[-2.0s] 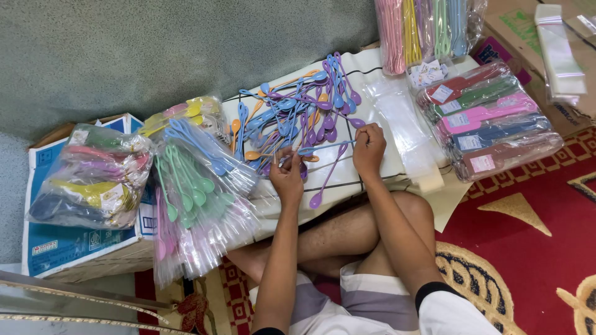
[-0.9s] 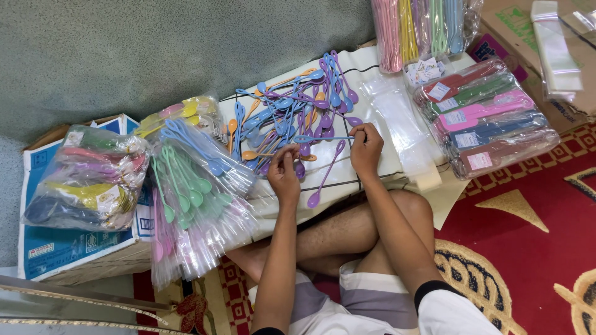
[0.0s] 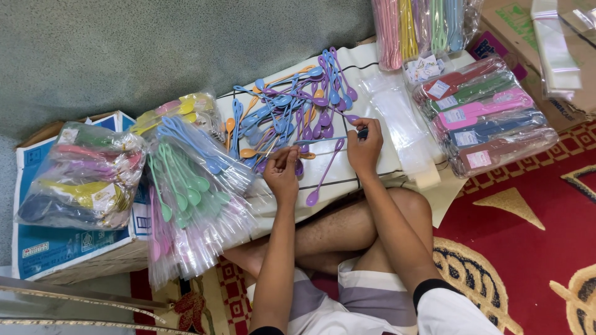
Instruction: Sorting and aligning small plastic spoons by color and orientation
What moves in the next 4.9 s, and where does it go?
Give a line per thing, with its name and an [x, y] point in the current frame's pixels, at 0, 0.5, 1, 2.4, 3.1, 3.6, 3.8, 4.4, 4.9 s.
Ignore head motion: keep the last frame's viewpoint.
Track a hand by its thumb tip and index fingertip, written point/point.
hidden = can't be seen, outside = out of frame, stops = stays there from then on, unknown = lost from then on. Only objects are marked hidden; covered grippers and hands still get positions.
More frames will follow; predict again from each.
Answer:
right hand: [354, 134]/[353, 126] [351, 135]/[350, 127] [356, 133]/[355, 125] [367, 123]/[369, 112] stops

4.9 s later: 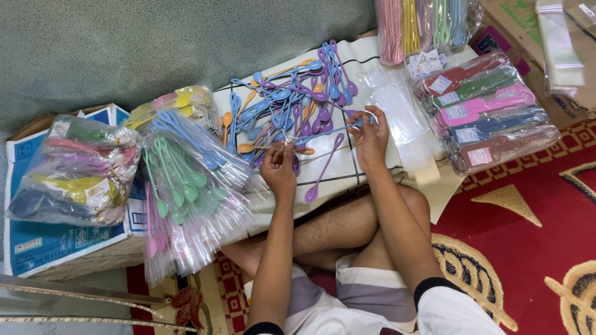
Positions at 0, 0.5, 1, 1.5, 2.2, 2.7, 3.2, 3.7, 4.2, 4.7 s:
blue plastic spoon: [332, 131] [333, 132] [331, 131] [304, 138] [282, 142] [274, 139] [269, 140] [271, 147] [287, 142] [283, 143]
clear plastic sleeve: [259, 152] [260, 151] [261, 151] [261, 150] [263, 140] [261, 135] [259, 138] [262, 149] [277, 145] [273, 145]
left hand: [290, 145]/[281, 142] [291, 145]/[281, 142] [293, 146]/[282, 142] [294, 145]/[287, 145] [302, 147]/[294, 145] [305, 147]/[297, 147] [298, 146]/[293, 147] [302, 147]/[303, 149] [292, 145]/[293, 144] [290, 145]/[291, 144]
right hand: [366, 117]/[368, 107] [367, 117]/[369, 108] [365, 117]/[367, 108] [340, 124]/[334, 122] [316, 143]/[313, 140] [311, 144]/[310, 138] [311, 144]/[310, 140] [314, 139]/[312, 136] [331, 128]/[330, 127] [330, 133]/[325, 128]

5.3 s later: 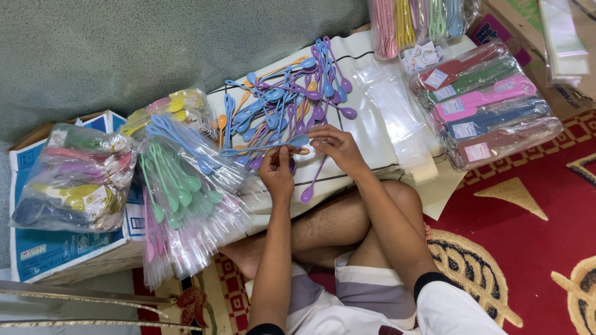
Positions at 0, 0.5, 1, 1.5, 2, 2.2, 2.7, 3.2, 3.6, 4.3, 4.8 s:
blue plastic spoon: [265, 147] [263, 147] [264, 146] [262, 147] [276, 137] [270, 111] [196, 127] [180, 143] stops
clear plastic sleeve: [259, 148] [257, 147] [257, 146] [260, 147] [271, 137] [267, 110] [195, 128] [185, 148] stops
left hand: [285, 146]/[287, 146] [289, 147]/[290, 146] [291, 147]/[294, 147] [290, 146]/[293, 145] [297, 148]/[302, 151] [291, 148]/[297, 151] [301, 147]/[302, 152] [297, 143]/[302, 142] [295, 145]/[301, 149] stops
right hand: [313, 143]/[308, 135] [315, 148]/[308, 138] [314, 147]/[307, 137] [324, 134]/[332, 133] [319, 141]/[316, 130] [311, 136]/[312, 125] [225, 165]/[225, 154] [211, 180]/[205, 172] [354, 127]/[355, 113] [392, 122]/[392, 112] [395, 113]/[393, 108]

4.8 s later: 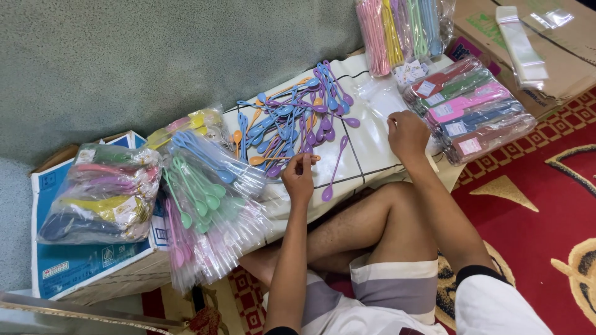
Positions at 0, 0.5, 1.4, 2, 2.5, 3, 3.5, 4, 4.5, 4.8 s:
blue plastic spoon: hidden hidden [335, 84] [332, 120] [334, 128] [334, 132] stops
clear plastic sleeve: [391, 114] [284, 138] [264, 150] [257, 151] [256, 155] [256, 158] stops
left hand: [307, 153]/[313, 156] [314, 155]/[315, 155] [311, 154]/[301, 149] [312, 153]/[300, 149] [311, 153]/[299, 150] [306, 153]/[295, 152] [304, 153]/[293, 152] [302, 154]/[290, 153] stops
right hand: [392, 121]/[390, 118] [297, 123]/[292, 119] [361, 102]/[358, 99] [369, 109]/[365, 111] [367, 112]/[364, 113] [366, 107]/[355, 109] [367, 113]/[357, 112] [361, 119]/[354, 113] [363, 114]/[358, 112] [364, 113]/[359, 111]

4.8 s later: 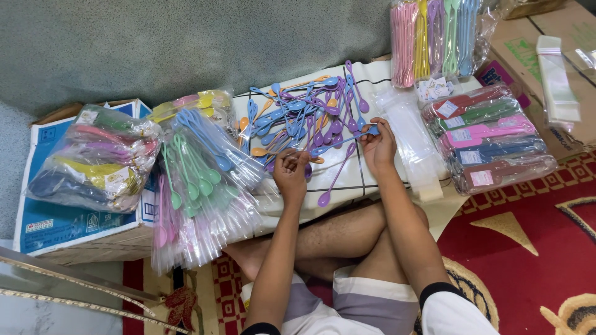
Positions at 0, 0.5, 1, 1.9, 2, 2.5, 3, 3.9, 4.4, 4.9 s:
blue plastic spoon: [344, 140] [341, 141] [325, 144] [309, 151] [307, 151] [299, 150] [297, 149] [291, 129] [296, 124] [299, 119]
clear plastic sleeve: [261, 154] [261, 155] [262, 158] [265, 154] [265, 154] [275, 146] [278, 145] [278, 116] [286, 109] [290, 104]
left hand: [306, 153]/[293, 149] [306, 153]/[293, 149] [306, 154]/[293, 149] [300, 151]/[288, 149] [300, 151]/[289, 149] [306, 153]/[294, 151] [314, 154]/[306, 153] [313, 154]/[309, 154] [315, 154]/[310, 154] [319, 158]/[310, 149]
right hand: [379, 123]/[374, 120] [377, 123]/[373, 121] [361, 127]/[353, 124] [341, 144]/[336, 147] [341, 144]/[336, 148] [332, 150]/[329, 151] [331, 152]/[328, 151] [321, 151]/[318, 144] stops

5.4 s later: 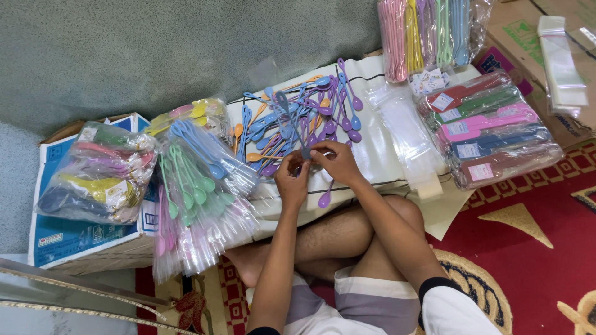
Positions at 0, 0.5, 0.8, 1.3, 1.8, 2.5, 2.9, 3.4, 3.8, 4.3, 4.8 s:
blue plastic spoon: [292, 124] [318, 116] [329, 118] [331, 120] [331, 120] [327, 118] [323, 118] [324, 116] [332, 112] [358, 87] [345, 92]
clear plastic sleeve: [285, 109] [320, 108] [333, 111] [334, 114] [334, 114] [329, 113] [325, 114] [326, 113] [333, 110] [358, 87] [345, 92]
right hand: [312, 152]/[310, 147] [313, 151]/[315, 136] [322, 141]/[322, 134] [324, 139]/[327, 137] [319, 144]/[324, 139] [317, 149]/[320, 142] [314, 154]/[318, 144] [314, 155]/[317, 145] [317, 148]/[323, 140] [343, 127]/[347, 120] [339, 127]/[347, 112]

